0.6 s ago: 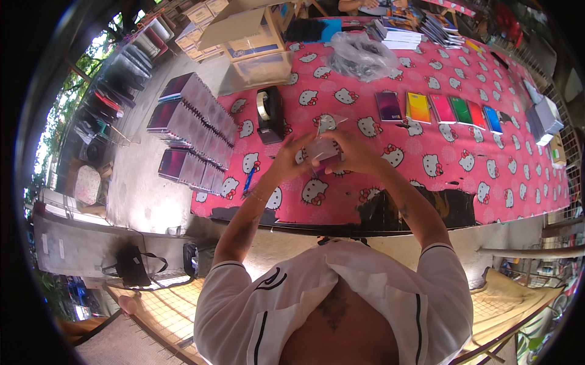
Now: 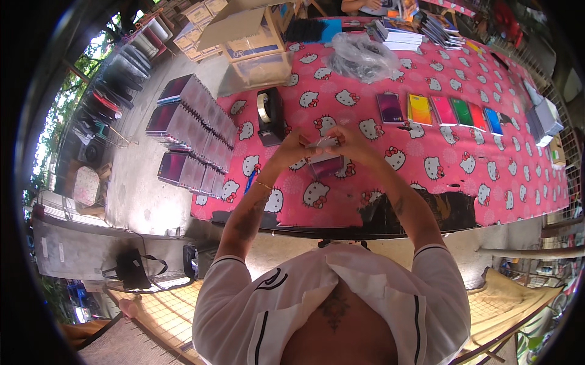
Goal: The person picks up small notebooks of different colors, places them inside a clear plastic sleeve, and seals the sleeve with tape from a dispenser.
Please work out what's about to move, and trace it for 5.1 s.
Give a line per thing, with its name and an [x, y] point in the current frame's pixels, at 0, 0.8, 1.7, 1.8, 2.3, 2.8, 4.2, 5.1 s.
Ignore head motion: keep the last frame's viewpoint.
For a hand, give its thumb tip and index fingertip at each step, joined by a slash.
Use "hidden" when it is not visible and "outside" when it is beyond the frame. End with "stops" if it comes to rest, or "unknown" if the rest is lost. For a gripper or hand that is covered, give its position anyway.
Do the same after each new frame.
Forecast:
purple notebook bundle in clear plastic sleeve: [324, 159] [322, 160] [332, 154] [338, 154] [327, 164] [329, 163] [328, 160] [334, 160]
left hand: [316, 145]/[306, 135] [304, 140]/[299, 138] [321, 169]/[309, 151] [301, 167]/[290, 151] [260, 141]/[262, 140] [311, 164]/[317, 154] [306, 165]/[312, 155] [334, 158]/[329, 132]
right hand: [326, 148]/[327, 135] [326, 147]/[327, 134] [335, 168]/[330, 155] [336, 175]/[338, 151] [319, 186]/[320, 162] [313, 182]/[316, 164] [332, 156]/[333, 142] [335, 193]/[326, 170]

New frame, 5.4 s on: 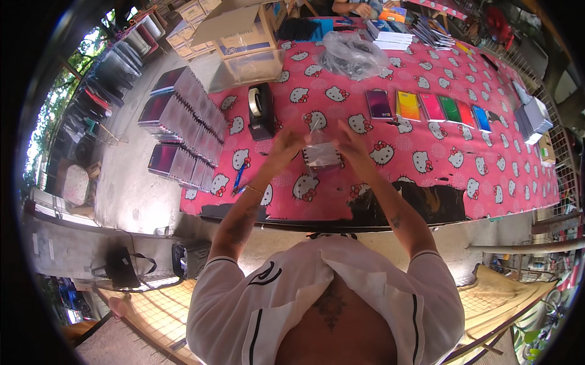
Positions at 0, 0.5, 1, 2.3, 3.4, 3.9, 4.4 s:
purple notebook bundle in clear plastic sleeve: [322, 152] [326, 158] [325, 157] [325, 156] [163, 147] [157, 151] [157, 151]
blue pen: [239, 177] [239, 177] [239, 177] [239, 177] [239, 177] [239, 173] [297, 181]
pale pen with blue cap: [248, 185] [248, 185] [248, 185] [248, 185] [248, 185] [253, 185] [302, 197]
left hand: [310, 142]/[304, 125] [317, 165]/[321, 153] [320, 142]/[318, 132] [325, 145]/[320, 139] [160, 153]/[152, 164] [245, 184]/[242, 173] [293, 193]/[290, 173]
right hand: [334, 145]/[331, 133] [331, 168]/[327, 148] [329, 155]/[330, 139] [330, 151]/[333, 133] [343, 180]/[344, 162] [336, 193]/[340, 169] [339, 185]/[345, 164]

